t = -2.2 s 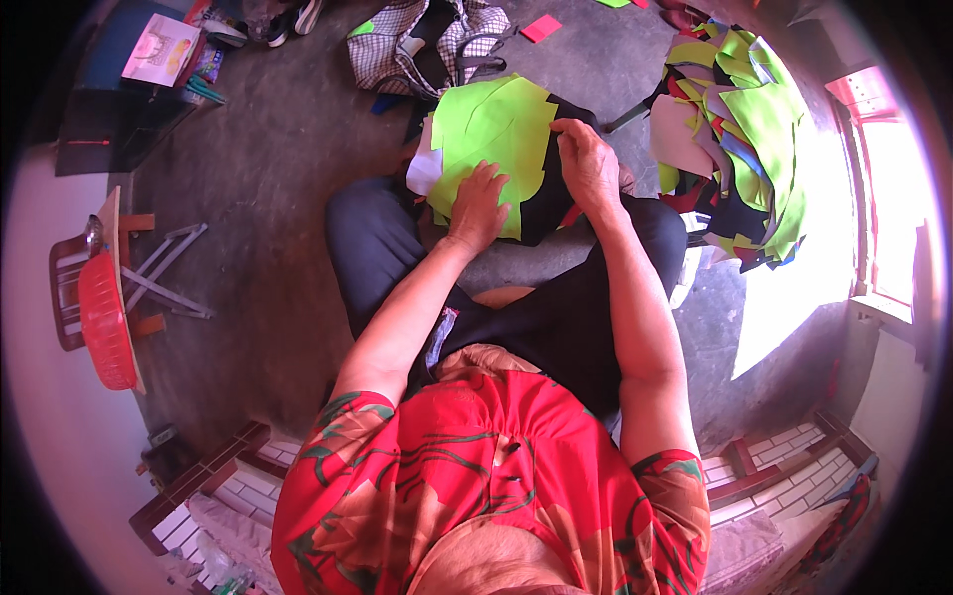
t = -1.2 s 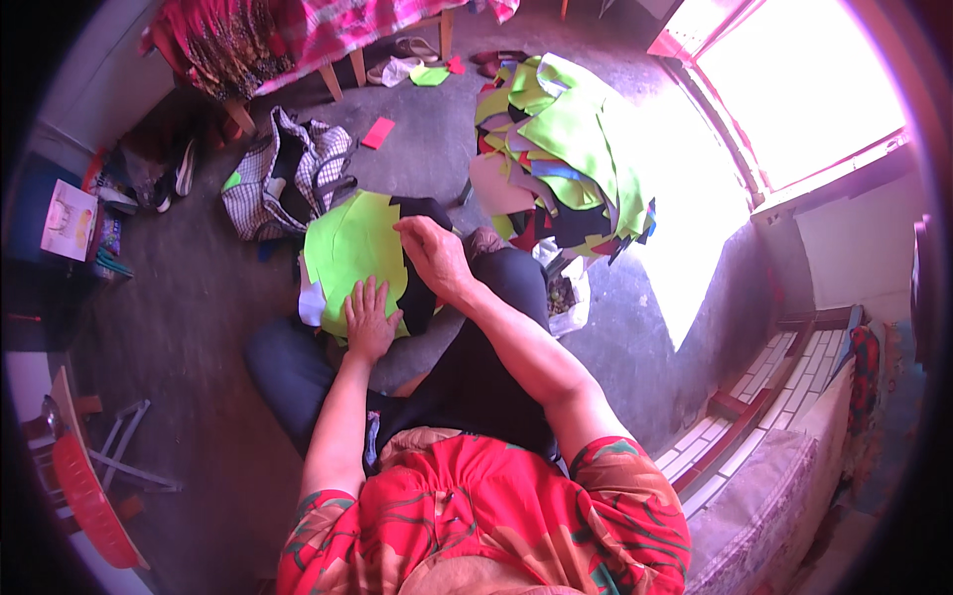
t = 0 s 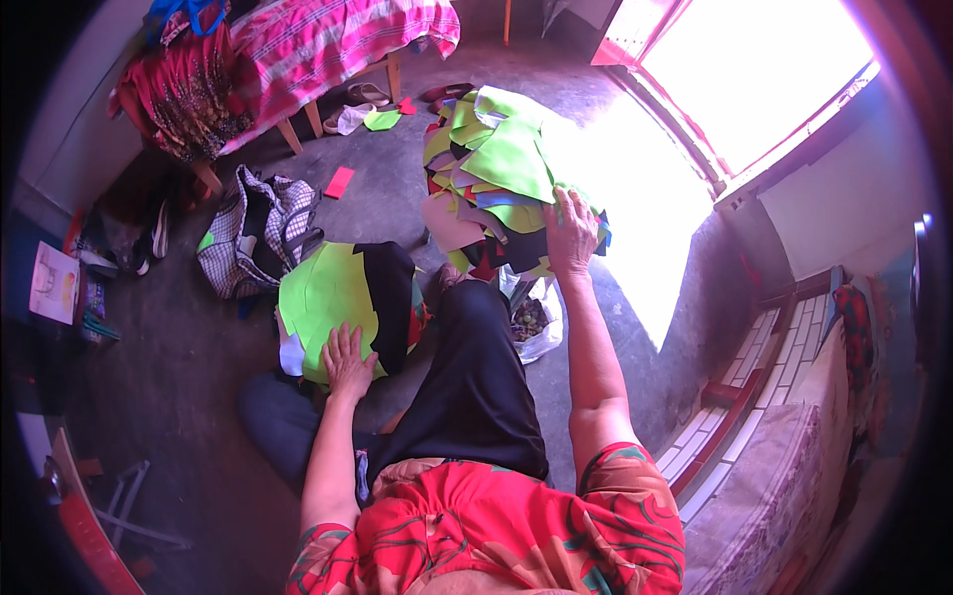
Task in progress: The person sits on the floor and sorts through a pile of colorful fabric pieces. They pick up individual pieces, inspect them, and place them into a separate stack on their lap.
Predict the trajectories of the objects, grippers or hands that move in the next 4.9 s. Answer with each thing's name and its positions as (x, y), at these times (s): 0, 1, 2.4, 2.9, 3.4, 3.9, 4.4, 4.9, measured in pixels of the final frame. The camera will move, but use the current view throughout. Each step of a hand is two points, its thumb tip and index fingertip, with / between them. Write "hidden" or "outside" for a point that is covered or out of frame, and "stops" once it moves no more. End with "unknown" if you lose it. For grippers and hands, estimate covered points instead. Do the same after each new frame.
lime green fabric piece: (512, 158) (513, 163) (392, 263) (362, 316) (304, 320) (286, 309) (303, 317) (308, 308)
lime green fabric piece: hidden hidden (410, 305) (398, 340) (404, 320) (406, 317) (400, 317) (389, 300)
right hand: (549, 210)/(560, 192) (560, 199)/(572, 188) (411, 259)/(400, 259) (377, 309)/(376, 313) (386, 282)/(390, 288) (390, 281)/(393, 286) (387, 280)/(388, 286) (396, 277)/(385, 268)

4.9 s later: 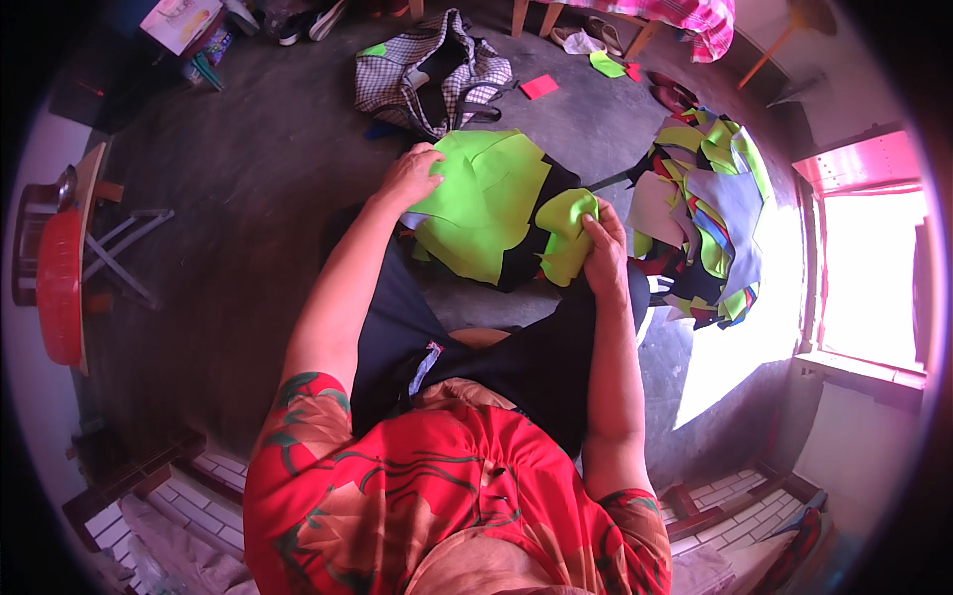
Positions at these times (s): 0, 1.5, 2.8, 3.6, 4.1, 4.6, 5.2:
lime green fabric piece: (466, 176) (459, 150) hidden hidden hidden hidden hidden
lime green fabric piece: (564, 231) (497, 190) (475, 178) (469, 177) (452, 162) stops
left hand: (437, 177)/(441, 158) (499, 188)/(512, 166) (468, 161)/(456, 144) (460, 140)/(454, 132) (501, 196)/(502, 166) (503, 234)/(497, 180) (502, 243)/(494, 181)
right hand: (588, 217)/(582, 201) (574, 221)/(573, 213) (561, 225)/(561, 217) (558, 224)/(555, 219) (553, 220)/(554, 215) (557, 221)/(560, 214) (736, 258)/(738, 248)

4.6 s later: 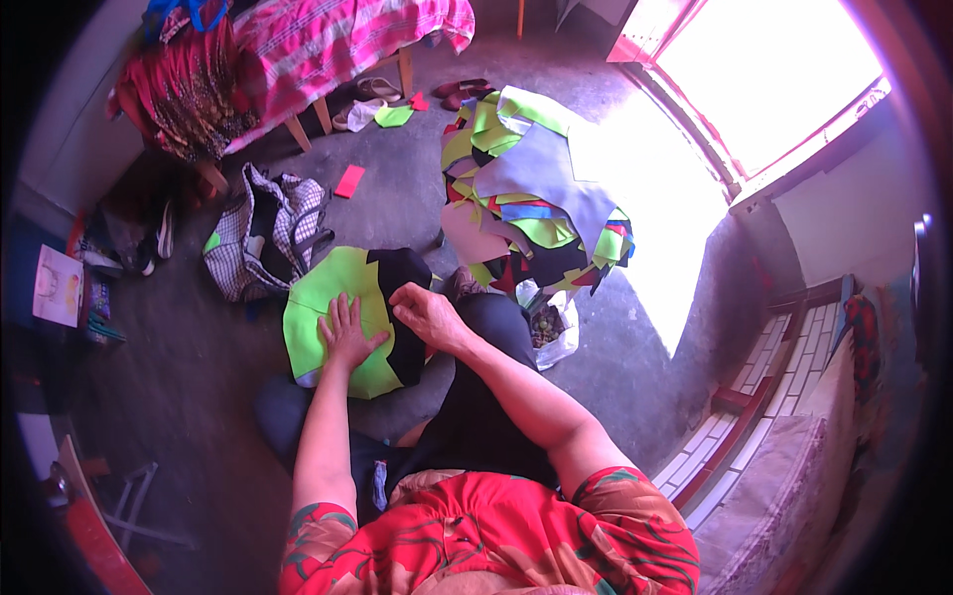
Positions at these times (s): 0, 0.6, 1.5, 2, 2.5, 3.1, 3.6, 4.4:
lime green fabric piece: (536, 109) (536, 109) (536, 109) (544, 110) (569, 113) (593, 126) (376, 303) (357, 319)
lime green fabric piece: hidden hidden hidden hidden hidden (592, 180) (434, 322) (410, 340)
right hand: (398, 310)/(399, 301) (561, 217)/(557, 207) (558, 140)/(587, 127) (577, 135)/(585, 135) (600, 136)/(606, 131) (631, 129)/(616, 117) (422, 270)/(402, 270) (378, 287)/(367, 297)

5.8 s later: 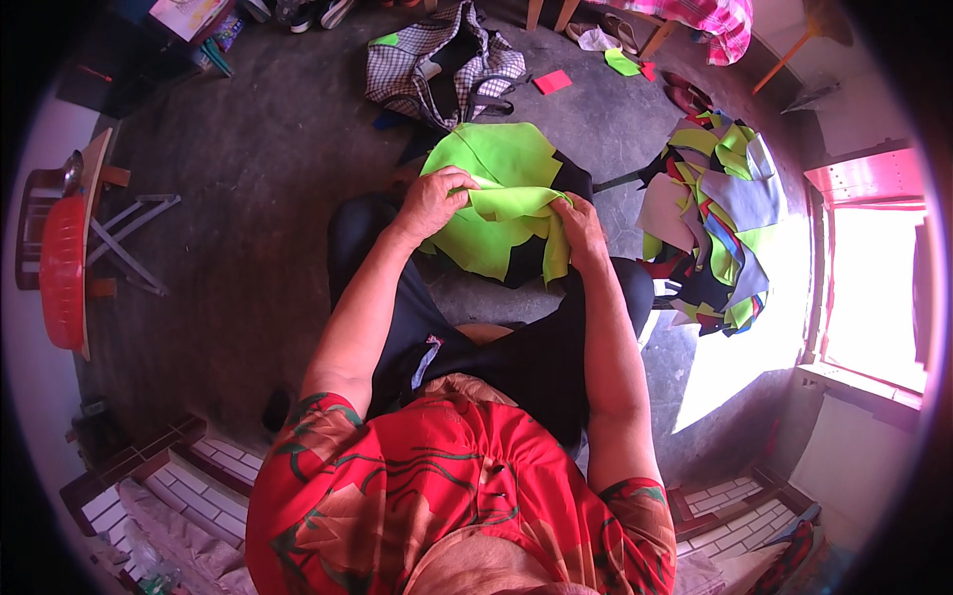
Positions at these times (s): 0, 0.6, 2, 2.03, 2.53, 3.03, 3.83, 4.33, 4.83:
lime green fabric piece: (509, 202) (487, 185) (468, 210) (468, 210) (452, 176) stops
lime green fabric piece: (555, 250) (556, 245) (542, 225) (544, 221) (533, 223) (515, 222) (523, 239) (525, 251) (525, 251)
left hand: (465, 199)/(474, 189) (454, 168)/(462, 161) (429, 238)/(439, 232) (429, 237)/(438, 231) (494, 226)/(494, 197) (500, 199)/(507, 196) (490, 217)/(490, 201) (493, 238)/(505, 223) (485, 259)/(504, 241)
right hand: (553, 197)/(544, 201) (538, 206)/(542, 205) (535, 240)/(548, 222) (535, 233)/(549, 217) (549, 195)/(531, 196) (537, 209)/(529, 206) (565, 228)/(567, 217) (539, 236)/(542, 228) (521, 239)/(530, 232)

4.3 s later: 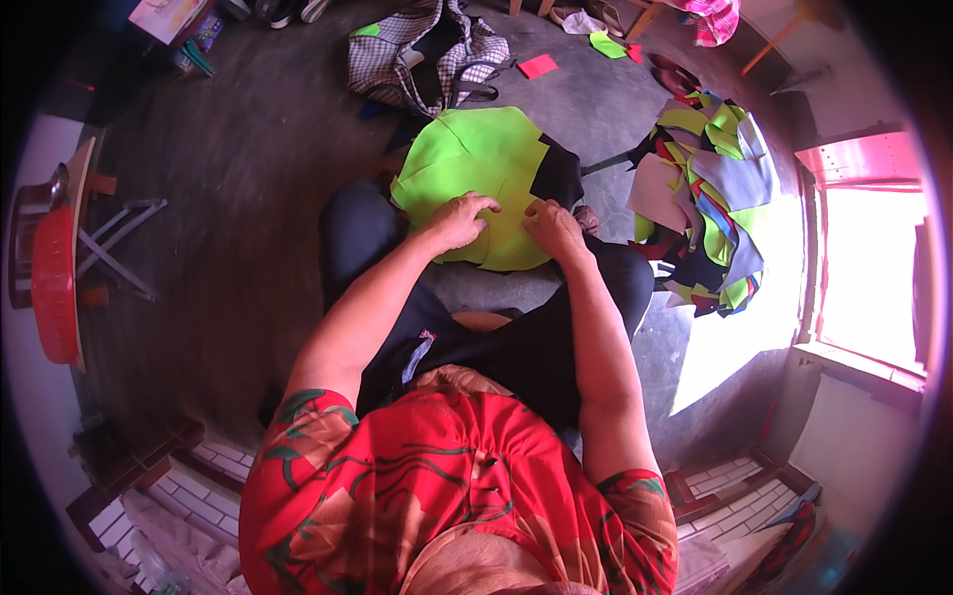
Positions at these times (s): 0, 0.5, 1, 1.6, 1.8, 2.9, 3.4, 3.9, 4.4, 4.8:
gray fabric piece: (737, 178) (737, 178) (737, 178) (737, 178) (737, 178) (733, 181) (735, 181) (803, 260) (543, 207) (544, 217)
small lime green fabric piece: hidden hidden hidden hidden hidden hidden hidden (828, 285) (611, 191) (582, 187)
left hand: (482, 224)/(494, 209) (475, 246)/(494, 227) (466, 247)/(491, 225) (467, 247)/(492, 225) (466, 247)/(491, 225) (469, 248)/(492, 226) (470, 248)/(492, 227) (474, 247)/(497, 226) (494, 216)/(495, 185) (507, 212)/(507, 178)
right hand: (529, 220)/(532, 213) (511, 224)/(519, 217) (567, 203)/(572, 184) (729, 228)/(758, 217) (724, 228)/(750, 214) (734, 228)/(738, 217) (742, 224)/(746, 219) (819, 277)/(819, 267) (602, 196)/(588, 182) (569, 196)/(559, 184)

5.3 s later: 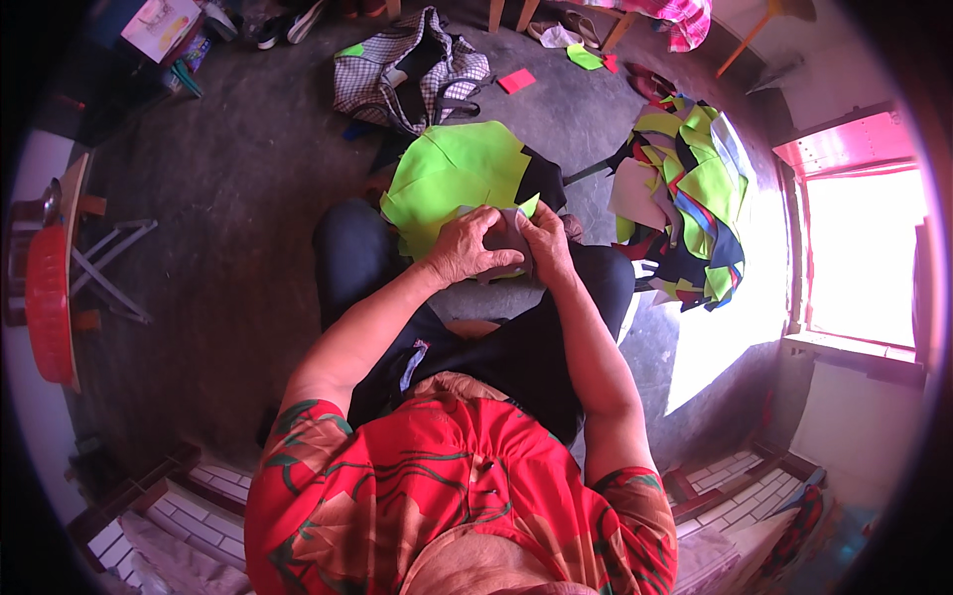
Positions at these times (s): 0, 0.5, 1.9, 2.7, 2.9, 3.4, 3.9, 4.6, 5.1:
gray fabric piece: (506, 241) (500, 247) (531, 132) (524, 191) (522, 193) (520, 208) (524, 210) (515, 207) (519, 199)
small lime green fabric piece: (529, 205) (521, 215) (602, 214) (608, 213) (609, 213) (607, 213) (600, 211) (568, 209) (543, 209)
left hand: (519, 256)/(503, 222) (489, 227)/(484, 224) (542, 82)/(530, 74) (518, 239)/(521, 234) (526, 251)/(526, 242) (477, 184)/(476, 166) (492, 208)/(488, 195) (476, 183)/(481, 165) (496, 191)/(498, 190)
right hand: (514, 212)/(510, 202) (510, 217)/(504, 210) (628, 210)/(618, 208) (631, 208)/(622, 203) (631, 208)/(622, 203) (629, 207)/(620, 202) (624, 203)/(612, 202) unknown

